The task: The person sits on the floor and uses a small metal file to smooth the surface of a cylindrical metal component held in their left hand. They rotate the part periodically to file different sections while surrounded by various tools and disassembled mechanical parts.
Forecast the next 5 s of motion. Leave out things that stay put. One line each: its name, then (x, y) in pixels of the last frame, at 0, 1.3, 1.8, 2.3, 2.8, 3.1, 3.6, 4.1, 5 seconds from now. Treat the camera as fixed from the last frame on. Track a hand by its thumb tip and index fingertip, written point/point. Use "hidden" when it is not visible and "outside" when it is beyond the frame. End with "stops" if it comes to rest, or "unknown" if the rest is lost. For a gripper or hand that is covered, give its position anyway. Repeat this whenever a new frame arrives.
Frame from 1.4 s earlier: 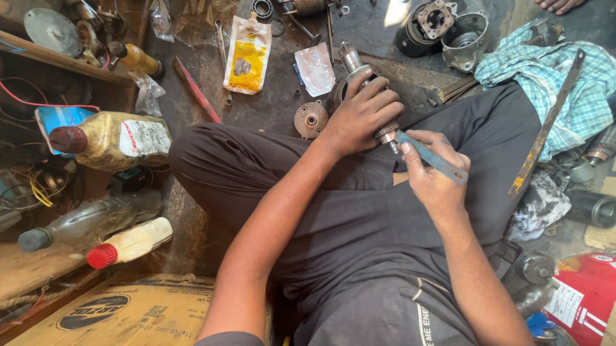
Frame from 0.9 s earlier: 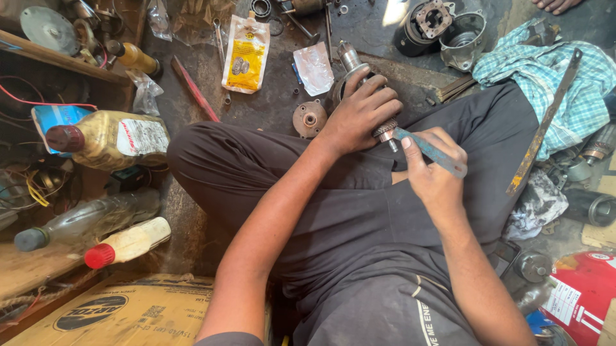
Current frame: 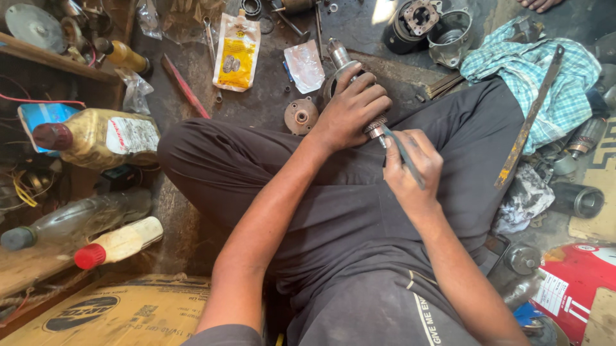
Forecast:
small flat blue-grey metal file: (404, 157) (419, 155) (407, 151) (406, 153) (404, 150) (405, 152) (408, 155) (409, 147) (411, 157)

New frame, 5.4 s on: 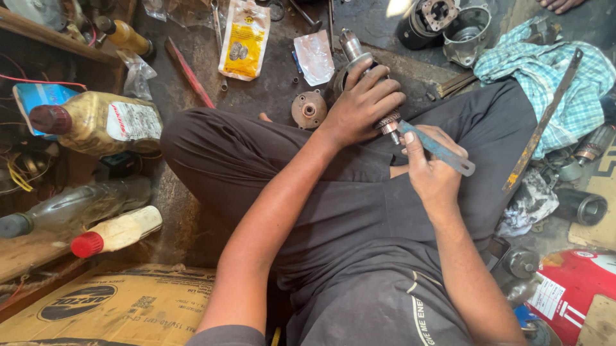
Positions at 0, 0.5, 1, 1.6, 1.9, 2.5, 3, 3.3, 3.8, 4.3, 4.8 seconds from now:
small flat blue-grey metal file: (436, 148) (431, 148) (416, 156) (433, 157) (428, 148) (418, 149) (419, 147) (418, 148) (415, 148) (436, 150) (416, 146)
left hand: (391, 114)/(401, 95) (379, 117)/(397, 99) (375, 120)/(392, 107) (373, 114)/(389, 104) stops

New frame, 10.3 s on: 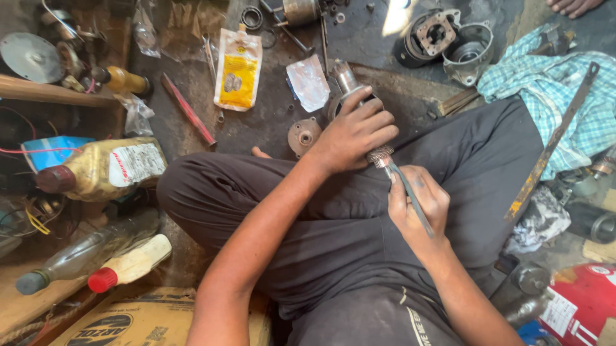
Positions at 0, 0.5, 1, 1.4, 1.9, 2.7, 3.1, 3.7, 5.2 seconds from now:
small flat blue-grey metal file: (412, 197) (444, 192) (420, 187) (411, 192) (411, 193) (415, 194) (431, 188) (423, 188) (421, 189)
right hand: (393, 166)/(395, 166) (409, 176)/(406, 175) (395, 165)/(395, 164) (391, 164)/(393, 163) (391, 164)/(394, 165) (396, 172)/(396, 170) (401, 168)/(401, 166) (393, 167)/(397, 166) (395, 164)/(400, 164)

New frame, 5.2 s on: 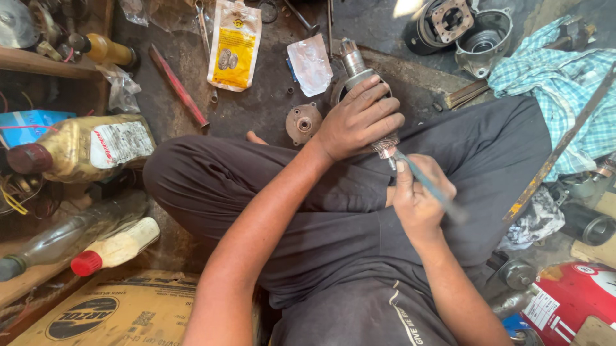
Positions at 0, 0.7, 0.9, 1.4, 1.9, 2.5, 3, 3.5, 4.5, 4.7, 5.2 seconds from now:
small flat blue-grey metal file: (428, 185) (438, 185) (433, 182) (429, 185) (422, 190) (432, 184) (415, 192) (417, 189) (431, 185) (432, 186) (417, 195)

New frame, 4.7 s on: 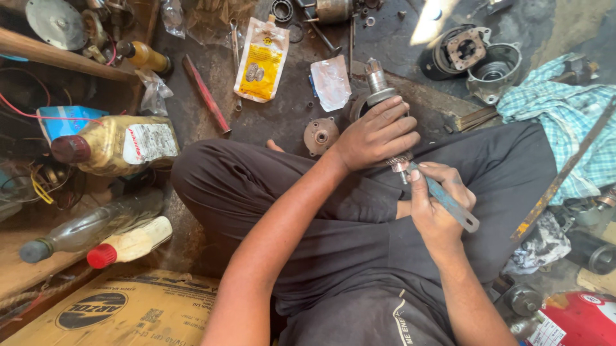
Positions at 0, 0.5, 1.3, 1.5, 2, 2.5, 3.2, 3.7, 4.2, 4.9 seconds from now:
small flat blue-grey metal file: (443, 197) (428, 205) (425, 202) (424, 202) (462, 201) (441, 194) (432, 199) (428, 194) (431, 196) (432, 191)
right hand: (414, 169)/(423, 168) (409, 171)/(415, 168) (411, 170)/(413, 164) (409, 171)/(410, 166) (436, 180)/(440, 170) (421, 173)/(425, 169) stops

